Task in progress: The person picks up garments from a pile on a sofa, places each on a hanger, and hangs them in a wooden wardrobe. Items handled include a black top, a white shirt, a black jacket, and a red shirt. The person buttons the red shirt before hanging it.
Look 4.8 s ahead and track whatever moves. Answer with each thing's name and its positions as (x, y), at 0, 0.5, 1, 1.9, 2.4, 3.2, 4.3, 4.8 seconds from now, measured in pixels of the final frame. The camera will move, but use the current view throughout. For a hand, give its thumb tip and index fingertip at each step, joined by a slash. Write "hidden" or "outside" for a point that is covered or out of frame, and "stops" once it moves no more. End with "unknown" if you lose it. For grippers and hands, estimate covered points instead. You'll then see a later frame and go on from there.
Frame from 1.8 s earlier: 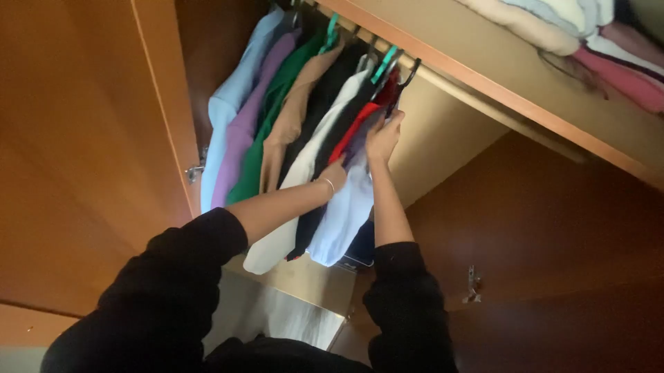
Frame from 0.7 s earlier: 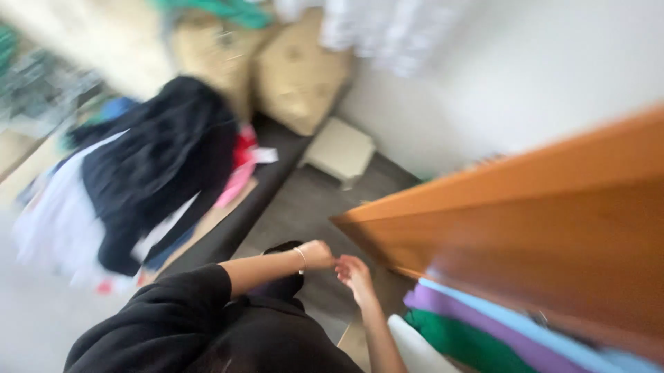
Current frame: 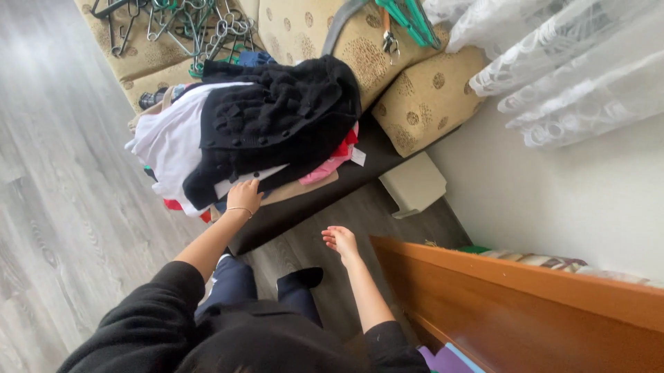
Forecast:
black knit cardigan: (278, 119) (281, 108) (261, 91) (23, 56) outside outside outside outside
wide black hanger with metal hook: (116, 6) (116, 6) (116, 6) (116, 6) (116, 6) (116, 6) outside outside
left hand: (262, 195)/(256, 185) (268, 150)/(265, 147) (241, 156)/(237, 146) (14, 28)/(12, 23) outside outside outside unknown
right hand: (331, 230)/(329, 228) (327, 148)/(328, 156) (315, 107)/(339, 113) (153, 16)/(152, 4) outside outside outside outside

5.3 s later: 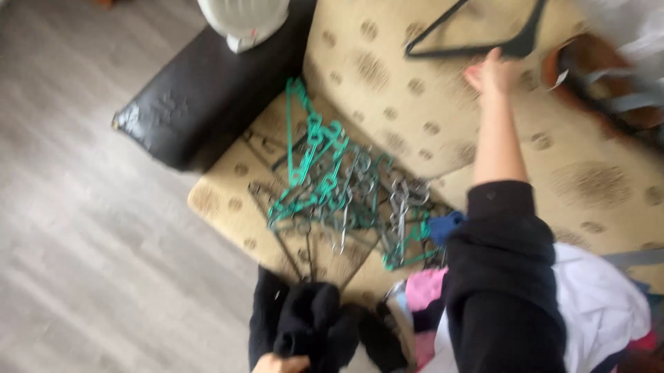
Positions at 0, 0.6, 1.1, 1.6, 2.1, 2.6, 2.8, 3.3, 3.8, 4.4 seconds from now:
black knit cardigan: (311, 326) (299, 321) (272, 323) (236, 361) outside outside outside (171, 337) (217, 293) (244, 287)
wide black hanger with metal hook: (503, 36) hidden hidden hidden (517, 146) (517, 146) (517, 146) (517, 146) (517, 146) hidden
dark green plastic hanger: hidden (328, 187) (420, 201) (351, 320) (332, 331) (288, 338) (262, 321) (262, 265) (251, 259) (262, 242)
left hand: outside outside (253, 342)/(240, 343) (211, 346)/(203, 353) outside outside/(126, 371) (162, 333)/(146, 301) (163, 289)/(119, 316) (146, 286)/(88, 312) (159, 257)/(109, 262)
right hand: (492, 46)/(482, 59) (317, 206)/(317, 213) (415, 233)/(411, 240) (402, 343)/(405, 341) (401, 355)/(417, 361) (332, 356)/(353, 353) (294, 319)/(321, 318) (237, 276)/(259, 259) (355, 213)/(336, 208) (375, 253)/(384, 240)

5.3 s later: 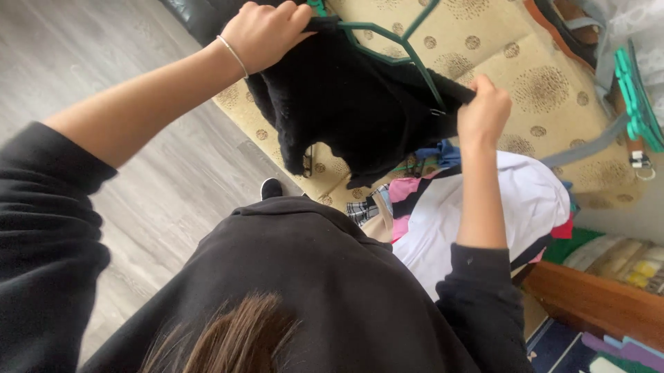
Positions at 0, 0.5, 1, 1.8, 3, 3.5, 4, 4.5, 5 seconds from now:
black knit cardigan: (348, 104) (349, 101) (372, 100) (398, 89) (399, 138) (416, 150) (410, 136) (424, 233) (457, 354)
dark green plastic hanger: (389, 57) (395, 78) (446, 57) (495, 109) (466, 126) (452, 132) (477, 154) (495, 245) outside
left hand: (315, 33)/(294, 19) (339, 47)/(316, 26) (339, 30)/outside outside (412, 86)/(402, 61) (404, 85)/(389, 66) unknown
right hand: (481, 107)/(470, 94) (443, 102)/(476, 79) (464, 94)/(458, 118) (502, 148)/(496, 174) (486, 152)/(481, 158) (535, 180)/(527, 178) (476, 189)/(492, 181) (496, 285)/(489, 302) outside

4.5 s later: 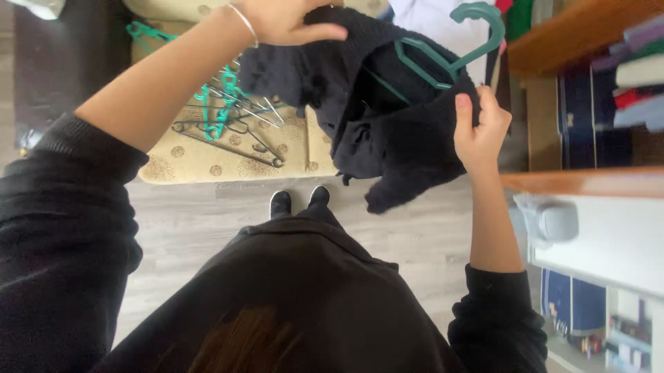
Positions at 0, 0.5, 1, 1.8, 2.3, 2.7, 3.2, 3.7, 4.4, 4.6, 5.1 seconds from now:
black knit cardigan: (379, 114) (515, 177) outside outside outside outside outside outside outside outside outside
dark green plastic hanger: (434, 66) (598, 187) outside outside outside outside outside outside hidden hidden hidden
left hand: (352, 36)/(350, 19) (484, 104)/(479, 80) (473, 130)/(455, 134) (523, 95)/(520, 84) outside outside outside outside (638, 35)/(635, 33) (607, 63)/(601, 63) (543, 53)/(539, 54)
right hand: (463, 95)/(471, 113) (602, 212)/(604, 202) outside outside outside outside outside outside outside (627, 75)/(631, 73) (586, 85)/(583, 87)

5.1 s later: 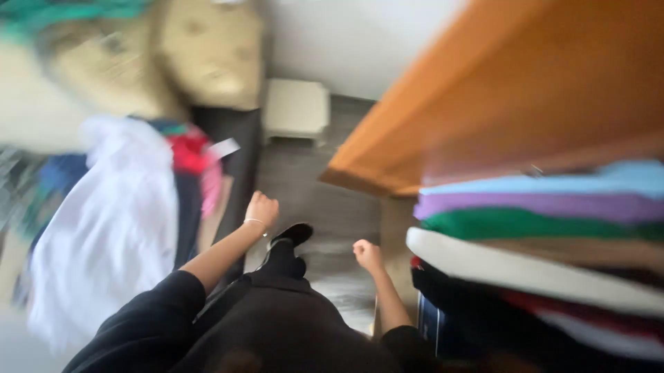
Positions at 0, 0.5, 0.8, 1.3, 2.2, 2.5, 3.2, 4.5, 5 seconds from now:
white shirt: (104, 238) (104, 238) (89, 222) (83, 222) (17, 247) (26, 258) outside outside outside
left hand: (274, 212)/(271, 211) (167, 223)/(145, 221) (156, 214)/(145, 216) (148, 224)/(146, 225) (61, 206)/(70, 222) (77, 236)/(87, 250) outside outside outside
right hand: (356, 248)/(355, 248) (318, 266)/(316, 267) (283, 277)/(284, 278) (189, 220)/(190, 224) (121, 264)/(115, 264) (122, 308)/(123, 296) outside outside outside

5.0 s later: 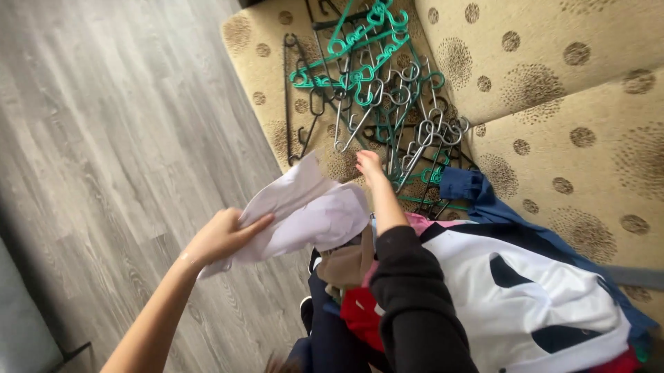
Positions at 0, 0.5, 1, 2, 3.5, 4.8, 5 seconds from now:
white shirt: (301, 212) (288, 193) (274, 205) (276, 208) (321, 186) (317, 181) (312, 181)
gray plastic hanger: (373, 102) (382, 95) (414, 116) (421, 176) (410, 175) (439, 171) (444, 173)
bright teal plastic hanger: (353, 67) (353, 67) (384, 65) (401, 111) (397, 114) (411, 107) (416, 97)
left hand: (270, 224)/(243, 246) (265, 227)/(248, 231) (256, 231)/(247, 227) (269, 228)/(265, 220) (321, 217)/(311, 218) (312, 210)/(306, 214) (305, 204)/(299, 210)
right hand: (355, 151)/(360, 150) (375, 124)/(367, 132) (417, 154)/(416, 160) (416, 212)/(418, 216) (397, 148)/(401, 153) (421, 138)/(425, 140) (438, 138)/(440, 133)

